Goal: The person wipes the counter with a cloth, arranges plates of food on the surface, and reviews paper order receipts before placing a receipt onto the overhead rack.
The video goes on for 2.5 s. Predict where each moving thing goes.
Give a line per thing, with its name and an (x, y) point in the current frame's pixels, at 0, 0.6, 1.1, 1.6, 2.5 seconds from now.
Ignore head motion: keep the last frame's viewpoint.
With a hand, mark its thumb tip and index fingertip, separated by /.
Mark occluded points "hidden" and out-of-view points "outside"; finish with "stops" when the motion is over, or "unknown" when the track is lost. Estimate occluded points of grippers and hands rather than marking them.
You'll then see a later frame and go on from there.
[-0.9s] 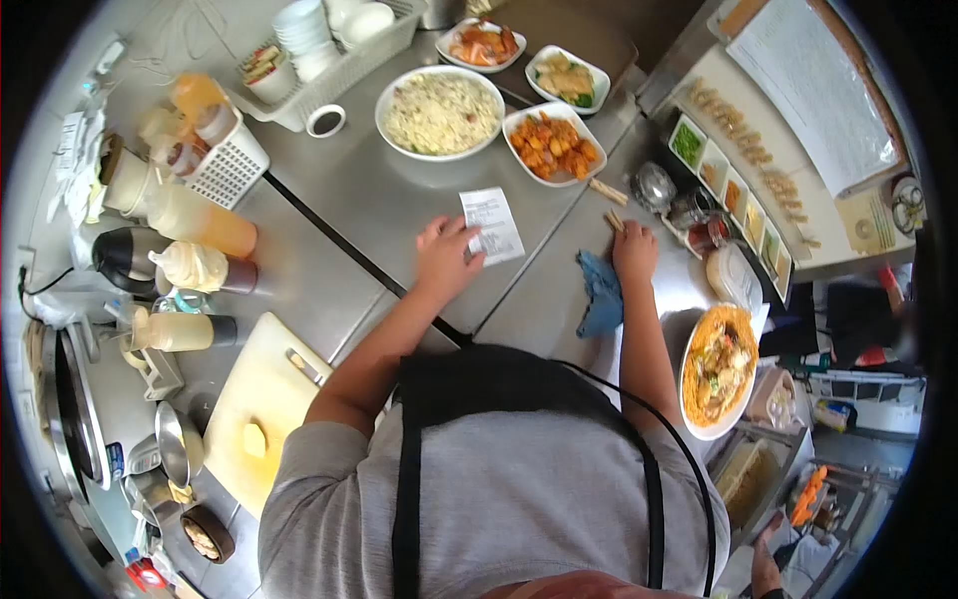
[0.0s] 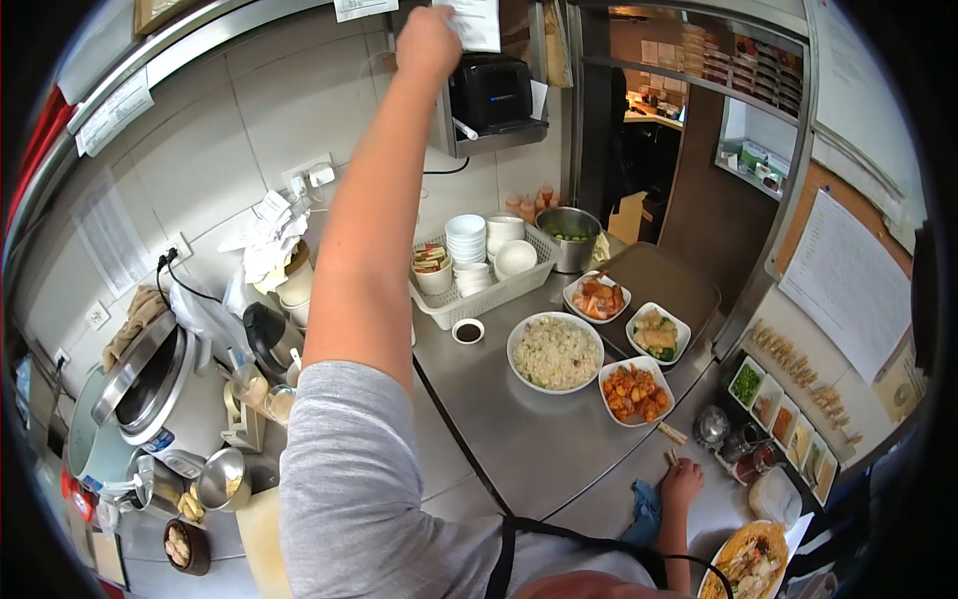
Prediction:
white paper order receipt: (472, 22) (440, 14) (361, 9) stops
white printed order ticket: (130, 99) (130, 99) (130, 99) (127, 100) (218, 52)
left hand: (441, 29)/(450, 10) (396, 4)/outside (273, 20)/(279, 11) (140, 99)/(146, 104) (248, 37)/(254, 45)

